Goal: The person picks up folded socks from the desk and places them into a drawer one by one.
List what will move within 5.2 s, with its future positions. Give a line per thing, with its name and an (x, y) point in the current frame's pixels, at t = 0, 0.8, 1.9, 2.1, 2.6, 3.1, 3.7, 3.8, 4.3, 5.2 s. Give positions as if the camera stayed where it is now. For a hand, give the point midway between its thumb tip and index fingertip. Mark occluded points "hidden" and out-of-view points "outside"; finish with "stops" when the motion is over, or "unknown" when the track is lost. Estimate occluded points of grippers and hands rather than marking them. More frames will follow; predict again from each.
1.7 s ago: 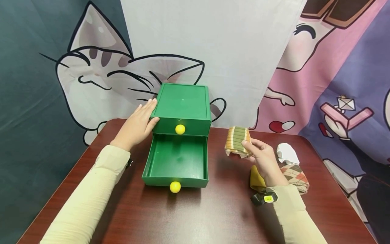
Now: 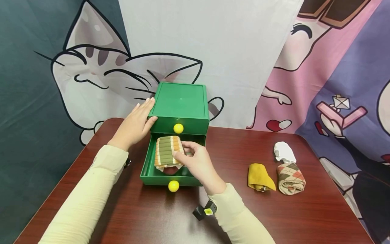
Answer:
green and orange striped socks: (169, 153) (163, 161) stops
mustard yellow socks: (260, 177) (260, 177) (260, 177) (260, 177) (260, 177) (260, 177) (259, 176) (258, 176) (258, 176) (253, 171)
right hand: (175, 148) (170, 156) (183, 153) (198, 151) (233, 153) (254, 160) (264, 170) (264, 172) (262, 176) (256, 170)

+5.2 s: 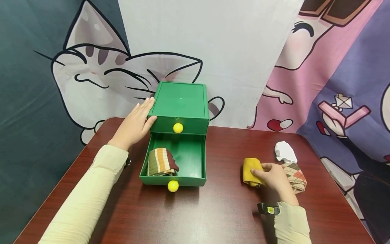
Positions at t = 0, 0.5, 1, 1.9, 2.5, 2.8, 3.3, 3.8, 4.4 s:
mustard yellow socks: (253, 171) (246, 165) (234, 160) (200, 150) (186, 153) (184, 155) (184, 159) (186, 154) (186, 154)
right hand: (256, 170) (249, 162) (238, 157) (204, 147) (190, 148) (188, 151) (189, 153) (194, 150) (190, 174)

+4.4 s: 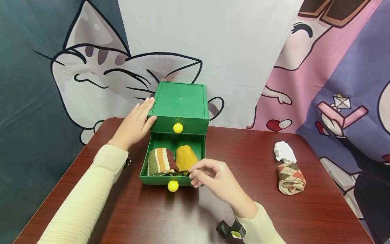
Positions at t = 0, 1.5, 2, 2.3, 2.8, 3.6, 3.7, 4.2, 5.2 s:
green drawer with yellow knob: (173, 178) (173, 177) (174, 169) (176, 163) (176, 151) (178, 142) stops
right hand: (190, 174) (168, 193) (170, 183) (172, 175) (171, 162) (174, 150) (175, 149) (175, 151) (176, 157)

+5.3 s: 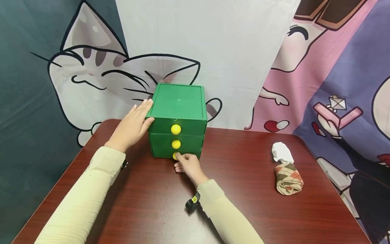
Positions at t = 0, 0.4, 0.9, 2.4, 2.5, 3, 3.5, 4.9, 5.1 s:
green drawer with yellow knob: (175, 155) (176, 157) (174, 171) (173, 191) stops
right hand: (174, 158) (174, 161) (172, 180) (172, 207) (174, 207) (202, 178) (246, 147) (280, 156) (279, 157)

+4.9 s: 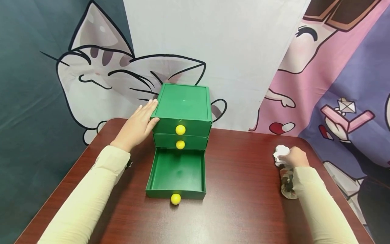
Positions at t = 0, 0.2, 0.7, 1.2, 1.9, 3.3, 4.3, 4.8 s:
white socks: (282, 155) (281, 155) (280, 154) (277, 152) (260, 150) (213, 161) (176, 167) (167, 171)
right hand: (285, 159) (284, 160) (283, 158) (279, 152) (262, 147) (214, 158) (177, 164) (171, 167)

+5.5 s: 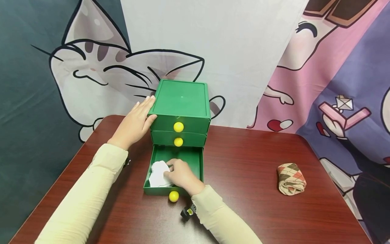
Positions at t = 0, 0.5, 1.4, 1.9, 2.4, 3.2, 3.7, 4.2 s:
right hand: (165, 170) (168, 169) (197, 156) (230, 154) (256, 153) (299, 163) unknown

